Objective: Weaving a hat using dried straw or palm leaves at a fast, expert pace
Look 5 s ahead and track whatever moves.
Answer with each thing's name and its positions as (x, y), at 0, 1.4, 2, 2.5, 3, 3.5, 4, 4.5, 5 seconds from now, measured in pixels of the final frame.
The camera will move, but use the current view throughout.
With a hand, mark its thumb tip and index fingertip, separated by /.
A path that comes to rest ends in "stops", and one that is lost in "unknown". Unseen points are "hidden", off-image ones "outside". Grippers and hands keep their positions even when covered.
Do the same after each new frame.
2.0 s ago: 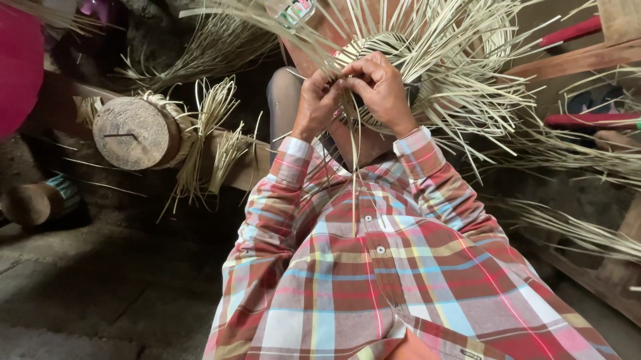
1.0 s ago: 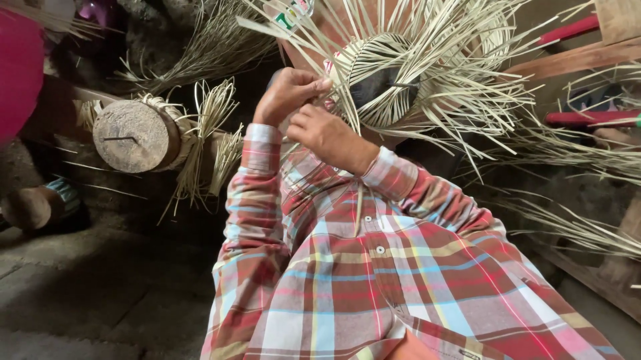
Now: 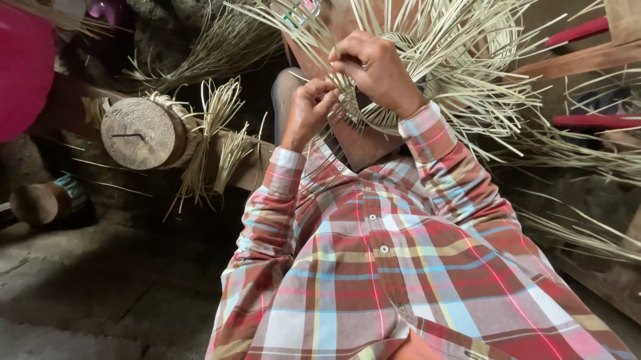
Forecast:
left hand: (336, 94)/(339, 93) (337, 90)/(342, 92) (341, 92)/(342, 88) (342, 90)/(343, 91) (342, 83)/(342, 91) (340, 84)/(341, 88) (346, 76)/(345, 87) (345, 82)/(341, 88) (348, 81)/(346, 87)
right hand: (334, 69)/(335, 63) (345, 98)/(341, 90) (345, 81)/(347, 75) (349, 81)/(343, 78) (355, 86)/(349, 88) (346, 63)/(353, 66) (359, 71)/(352, 72) (363, 78)/(358, 76) (334, 20)/(333, 16)

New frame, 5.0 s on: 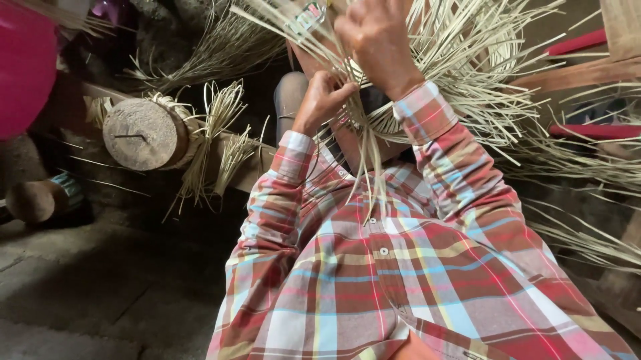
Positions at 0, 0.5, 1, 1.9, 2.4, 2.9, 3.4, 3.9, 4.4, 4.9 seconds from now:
looped bundle of straw strips: (210, 132) (210, 132) (201, 131) (210, 138) (213, 146) (213, 144) (222, 145) stops
long straw strip: hidden hidden hidden hidden (240, 101) (248, 93) (303, 114) (359, 135) (267, 75) (348, 133)
left hand: (356, 87)/(353, 93) (317, 59)/(315, 57) (201, 96)/(203, 95) (206, 148)/(203, 148) (203, 156)/(202, 152) (209, 150)/(200, 145) (217, 151)/(210, 147) (356, 144)/(360, 131) (279, 136)/(283, 135) (319, 132)/(325, 122)
right hand: (345, 26)/(344, 22) (335, 132)/(328, 123) (346, 139)/(336, 127) (314, 134)/(308, 122) (256, 108)/(254, 103) (283, 67)/(279, 76) (595, 71)/(583, 36) (360, 136)/(360, 133) (592, 69)/(588, 66) (399, 144)/(396, 140)

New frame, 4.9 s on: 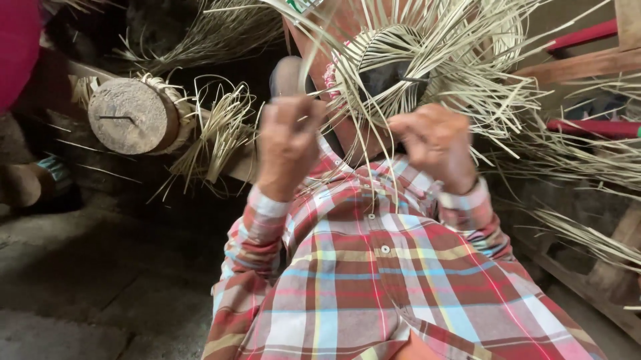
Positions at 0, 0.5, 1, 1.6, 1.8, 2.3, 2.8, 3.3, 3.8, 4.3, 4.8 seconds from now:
long straw strip: (346, 112) (345, 88) (337, 86) (322, 83) (343, 69) (315, 93) (304, 92) (335, 73) (339, 72) (338, 72) (341, 66)
left hand: (316, 110)/(323, 100) (298, 93)/(300, 85) (310, 100)/(311, 92) (274, 88)/(281, 71) (331, 87)/(330, 88) (270, 126)/(270, 117) (188, 117)/(193, 116) (332, 85)/(318, 72) (332, 84)/(330, 82) (329, 92)/(326, 88) (336, 77)/(331, 79)
right hand: (398, 125)/(394, 121) (464, 66)/(471, 19) (360, 72)/(362, 72) (360, 63)/(367, 63) (360, 64)/(366, 62) (359, 63)/(363, 62) (356, 65)/(358, 61) (350, 63)/(355, 58) (350, 65)/(353, 58) (352, 63)/(354, 56) (348, 64)/(350, 60)

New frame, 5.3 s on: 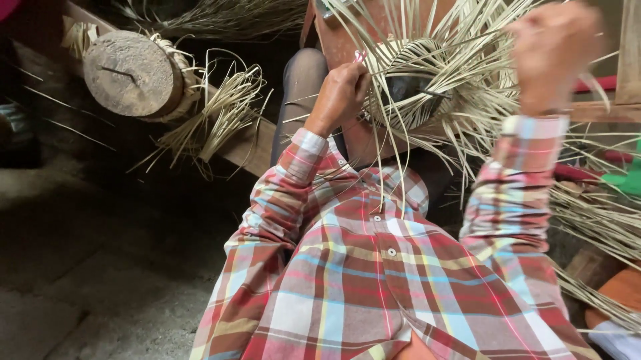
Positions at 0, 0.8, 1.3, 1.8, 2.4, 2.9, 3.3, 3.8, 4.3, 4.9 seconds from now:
left hand: (365, 81)/(362, 83) (363, 86)/(361, 90) (367, 84)/(370, 80) (367, 82)/(372, 78) (369, 82)/(368, 84) (371, 82)/(371, 84) (373, 78)/(369, 87) (373, 80)/(373, 83) (378, 75)/(371, 83) (374, 78)/(378, 78)
right hand: (524, 17)/(528, 25) (380, 83)/(376, 78) (381, 69)/(373, 63) (374, 76)/(379, 69) (379, 71)/(378, 55) (382, 79)/(382, 72) (385, 86)/(381, 82) (383, 73)/(385, 62) (386, 80)/(386, 79) (394, 69)/(399, 69)

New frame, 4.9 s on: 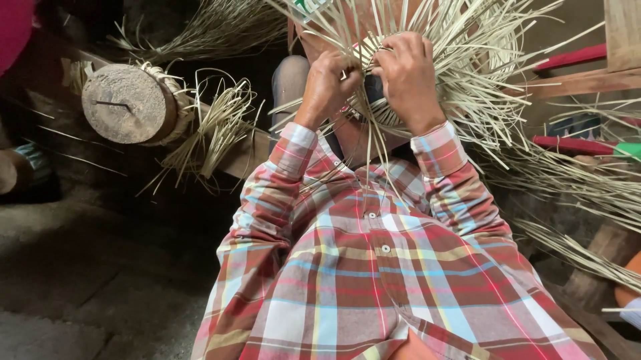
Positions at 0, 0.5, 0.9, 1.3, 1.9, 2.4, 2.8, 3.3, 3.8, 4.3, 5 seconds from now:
thin straw strip: hidden hidden hidden hidden hidden (415, 160) (396, 150) (371, 136) (344, 122) (407, 124) (352, 118)
left hand: (356, 74)/(360, 73) (367, 63)/(354, 82) (362, 67)/(360, 77) (367, 64)/(365, 68) (370, 72)/(367, 79) (364, 73)/(366, 74) (365, 77)/(364, 80) (346, 97)/(342, 95) (344, 122)/(344, 131) (319, 152)/(314, 159) (298, 135)/(306, 127)
right hand: (375, 62)/(379, 62) (375, 92)/(377, 85) (411, 155)/(409, 144) (427, 182)/(423, 178) (421, 171)/(419, 171) (441, 164)/(438, 163) (463, 167)/(462, 178) (353, 113)/(352, 93) (356, 122)/(346, 118) (555, 83)/(541, 83) (431, 127)/(424, 127)

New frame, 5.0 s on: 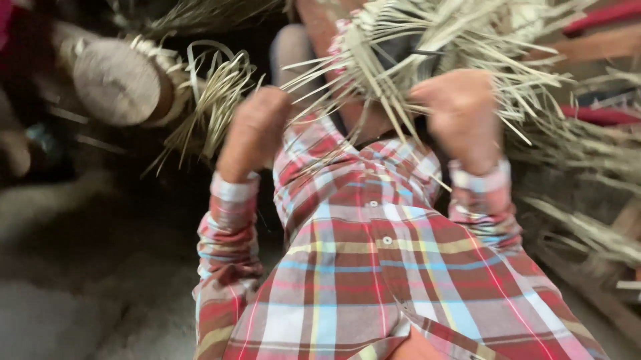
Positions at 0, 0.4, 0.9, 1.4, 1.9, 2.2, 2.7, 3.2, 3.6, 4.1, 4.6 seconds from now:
partly woven straw hat: (401, 48) (401, 48) (401, 48) (401, 48) (401, 48) (401, 48) (393, 34) (396, 40) stops
thin straw strip: (340, 92) (238, 96) (247, 146) (256, 99) (262, 49) (245, 79) (250, 97) stops
left hand: (282, 116)/(289, 107) (207, 163)/(211, 164) (229, 192)/(233, 192) (255, 85)/(255, 73) (266, 49)/(264, 47) (238, 27)/(240, 31) (347, 38)/(334, 41) (356, 41)/(351, 45) (355, 47)/(351, 34) (356, 44)/(346, 29) (354, 41)/(352, 27)
right hand: (426, 95)/(418, 95) (479, 41)/(497, 31) (435, 57)/(454, 43) (401, 63)/(408, 45) (402, 73)/(408, 56) (398, 68)/(408, 52) (359, 111)/(355, 100) (373, 87)/(367, 66) (375, 51)/(361, 37) (355, 37)/(356, 35) (354, 31)/(353, 31)

